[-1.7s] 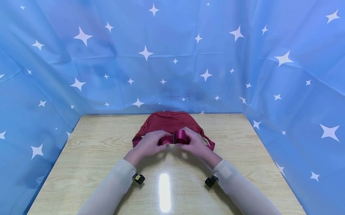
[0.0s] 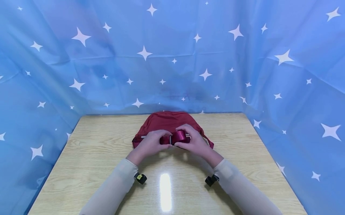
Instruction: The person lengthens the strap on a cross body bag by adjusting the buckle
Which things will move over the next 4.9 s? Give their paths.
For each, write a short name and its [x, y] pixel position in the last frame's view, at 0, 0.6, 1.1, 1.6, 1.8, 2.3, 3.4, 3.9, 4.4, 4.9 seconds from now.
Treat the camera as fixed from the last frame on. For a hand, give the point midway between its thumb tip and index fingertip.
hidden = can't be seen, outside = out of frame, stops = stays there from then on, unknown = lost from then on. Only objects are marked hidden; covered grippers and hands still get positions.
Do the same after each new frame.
left hand: [176, 141] [173, 141] [170, 141] [170, 141] [170, 141] [167, 140] [167, 140] [166, 140] [164, 140] [163, 140]

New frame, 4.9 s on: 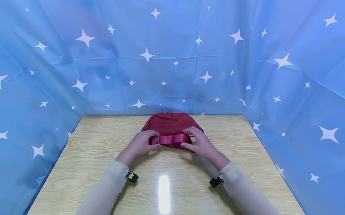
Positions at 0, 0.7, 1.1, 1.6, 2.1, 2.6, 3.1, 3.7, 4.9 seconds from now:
right hand: [186, 139] [198, 146] [200, 147] [204, 147] [196, 147] [195, 147] [201, 147] [202, 146] [198, 144]

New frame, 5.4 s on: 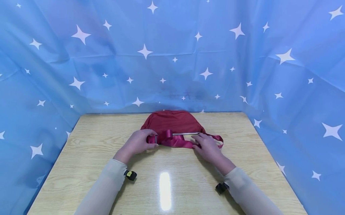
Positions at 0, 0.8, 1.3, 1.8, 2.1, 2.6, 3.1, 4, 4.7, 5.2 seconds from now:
right hand: [196, 142] [179, 144] [187, 141] [196, 140] [190, 140] [173, 142] [172, 142] [183, 139] [171, 139] [178, 137]

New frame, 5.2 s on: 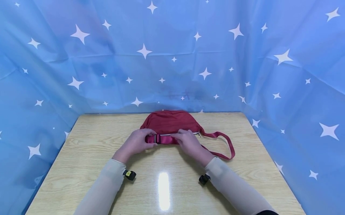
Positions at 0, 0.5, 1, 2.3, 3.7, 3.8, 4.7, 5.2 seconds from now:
right hand: [177, 137] [179, 138] [165, 140] stops

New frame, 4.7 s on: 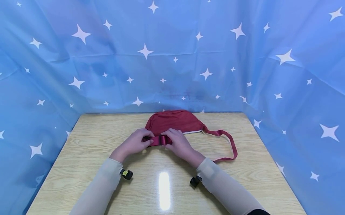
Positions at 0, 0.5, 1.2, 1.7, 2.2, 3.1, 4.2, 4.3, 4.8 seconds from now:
left hand: [158, 141] [160, 141] [159, 142] [159, 142] [163, 142] [165, 143] stops

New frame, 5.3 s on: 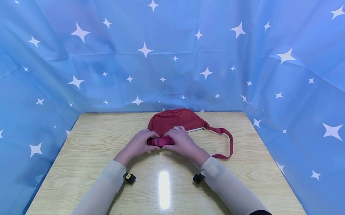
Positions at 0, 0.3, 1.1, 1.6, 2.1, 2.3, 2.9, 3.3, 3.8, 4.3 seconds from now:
right hand: [167, 143] [165, 143] [171, 142] [172, 141] [183, 146] [185, 148] [193, 145] [184, 147] [184, 146] [194, 144]

